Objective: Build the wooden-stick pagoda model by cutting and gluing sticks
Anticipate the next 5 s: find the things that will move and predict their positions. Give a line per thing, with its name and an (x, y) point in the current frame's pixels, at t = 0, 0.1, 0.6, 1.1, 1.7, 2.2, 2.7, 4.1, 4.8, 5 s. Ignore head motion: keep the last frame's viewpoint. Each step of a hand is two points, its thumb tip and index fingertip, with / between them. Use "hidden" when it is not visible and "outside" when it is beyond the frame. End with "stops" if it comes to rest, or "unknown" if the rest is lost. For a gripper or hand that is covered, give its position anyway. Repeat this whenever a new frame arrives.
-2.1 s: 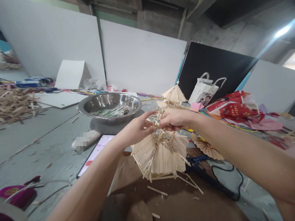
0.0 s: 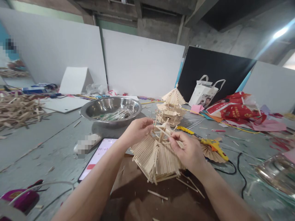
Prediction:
wooden-stick pagoda with open top: (158, 156) (158, 155) (164, 151) stops
short wooden stick: (163, 131) (164, 129) (171, 126) (168, 130) stops
left hand: (154, 127)/(157, 126) (154, 127)/(157, 126) (159, 129)/(161, 126) (161, 128)/(161, 130) (162, 130)/(162, 129) (162, 127)/(163, 130) (162, 128)/(162, 130) (161, 129)/(163, 129) (172, 132)/(175, 130) (174, 132)/(180, 135)
right hand: (172, 140)/(170, 141) (173, 137)/(172, 138) (184, 129)/(181, 130) (179, 133)/(177, 132) (178, 132)/(176, 132) (178, 133)/(176, 133) (178, 133)/(175, 132) (180, 134)/(176, 132) (181, 136)/(176, 135) (189, 141)/(183, 140)

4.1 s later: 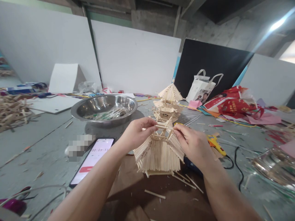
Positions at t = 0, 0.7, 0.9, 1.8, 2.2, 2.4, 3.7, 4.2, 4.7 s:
short wooden stick: (164, 127) (164, 129) (162, 128) (179, 193) (182, 202) (169, 190) (171, 193) (175, 196) (173, 192)
blue-handled cutters: (190, 164) (190, 164) (190, 164) (211, 162) (285, 175) (241, 168) (186, 188) (185, 186) (183, 183)
left hand: (157, 128)/(158, 128) (167, 132)/(171, 130) (168, 132)/(174, 135) (180, 199)/(178, 203) (184, 210)/(184, 211) (170, 192)/(174, 195) (174, 200)/(179, 198) (173, 205)/(183, 202) (173, 200)/(177, 202)
right hand: (176, 132)/(172, 130) (176, 135)/(172, 135) (185, 141)/(179, 139) (220, 172)/(212, 162) (261, 188)/(254, 179) (230, 193)/(225, 182) (194, 201)/(186, 178) (193, 199)/(185, 177) (190, 197)/(183, 177)

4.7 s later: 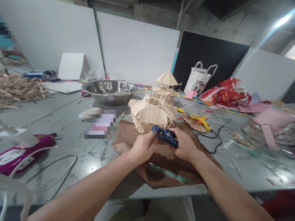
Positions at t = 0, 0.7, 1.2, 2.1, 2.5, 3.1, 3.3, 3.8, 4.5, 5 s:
short wooden stick: (157, 134) (156, 135) (155, 133) (157, 127) (149, 99) (150, 92) (150, 92) (154, 95) stops
blue-handled cutters: (167, 136) (166, 136) (166, 136) (180, 124) (184, 124) (181, 135) stops
left hand: (156, 138)/(159, 141) (158, 137)/(159, 140) (158, 135)/(158, 141) (157, 129)/(158, 135) (151, 99)/(149, 100) (154, 94)/(153, 93) (153, 93)/(153, 93) (153, 97)/(154, 96) stops
right hand: (172, 145)/(168, 132) (170, 145)/(168, 137) (170, 145)/(169, 139) (177, 132)/(177, 129) (183, 129)/(188, 121) (179, 141)/(183, 135) (180, 119)/(179, 113) (154, 97)/(154, 98) (155, 95)/(156, 99) (156, 95)/(157, 100)

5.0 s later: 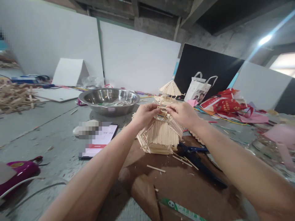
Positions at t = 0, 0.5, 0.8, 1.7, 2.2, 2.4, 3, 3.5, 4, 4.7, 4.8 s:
short wooden stick: (162, 108) (164, 110) (163, 110) hidden hidden hidden hidden (192, 145) (191, 146) (192, 148) (192, 148)
blue-handled cutters: (191, 153) (191, 153) (191, 153) (191, 153) (191, 153) (193, 154) (199, 143) (199, 147) (197, 150) (198, 153) (198, 153)
left hand: (161, 110)/(163, 110) (161, 107)/(162, 111) (160, 107)/(161, 110) (180, 118)/(179, 114) (188, 125)/(184, 127) (189, 125)/(185, 128) (189, 135)/(186, 139) (191, 147)/(189, 153) (194, 152)/(193, 155) stops
right hand: (167, 109)/(167, 114) (169, 112)/(167, 107) (170, 112)/(169, 111) (184, 115)/(179, 114) (194, 143)/(193, 130) (196, 169)/(194, 142) (205, 154)/(197, 141) (194, 155)/(195, 141) (193, 159)/(193, 146) (193, 159)/(194, 155) (193, 159)/(194, 156)

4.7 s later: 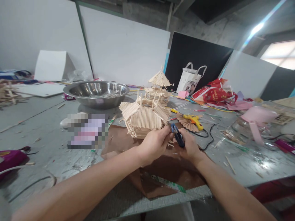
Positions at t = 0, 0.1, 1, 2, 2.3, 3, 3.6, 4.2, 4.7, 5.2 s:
short wooden stick: (171, 130) (171, 130) (160, 109) (153, 99) (152, 97) (146, 98) (146, 97) (148, 92) (155, 98) (152, 93)
blue-handled cutters: (178, 136) (178, 136) (182, 125) (174, 139) (174, 139) (174, 139) (174, 139) (174, 139) (174, 139) (178, 140)
left hand: (172, 135)/(171, 139) (172, 135)/(172, 138) (158, 110)/(158, 110) (150, 98)/(150, 100) (149, 99)/(150, 99) (143, 100)/(144, 99) (143, 96)/(143, 101) (146, 95)/(149, 91) (152, 98)/(151, 100) (149, 96)/(151, 97)
right hand: (174, 141)/(175, 137) (174, 141)/(175, 138) (180, 130)/(182, 124) (169, 113)/(167, 107) (150, 99)/(149, 99) (152, 99)/(152, 102) (153, 98)/(151, 102) (153, 95)/(151, 98) (168, 123)/(167, 104) (185, 150)/(177, 135)

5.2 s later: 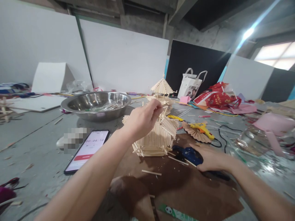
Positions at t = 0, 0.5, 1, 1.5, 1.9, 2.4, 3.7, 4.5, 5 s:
short wooden stick: (162, 107) (166, 108) (162, 110) (164, 112) (166, 113) (162, 108) (159, 108) (154, 112) (153, 110)
blue-handled cutters: (191, 155) (188, 119) (171, 117) (172, 118) (174, 120) (174, 116) (187, 152) stops
left hand: (160, 111)/(160, 111) (165, 113)/(165, 116) (163, 114)/(165, 116) (165, 116)/(164, 121) (168, 117)/(168, 121) (165, 116)/(163, 119) (155, 112)/(160, 112) (152, 113)/(153, 105) (150, 112)/(152, 113)
right hand: (200, 167)/(187, 147) (188, 130)/(186, 116) (172, 128)/(171, 114) (173, 130)/(171, 120) (173, 130)/(171, 124) (174, 126)/(176, 126) (188, 154)/(186, 143) (161, 112)/(160, 114) (161, 113)/(160, 114)

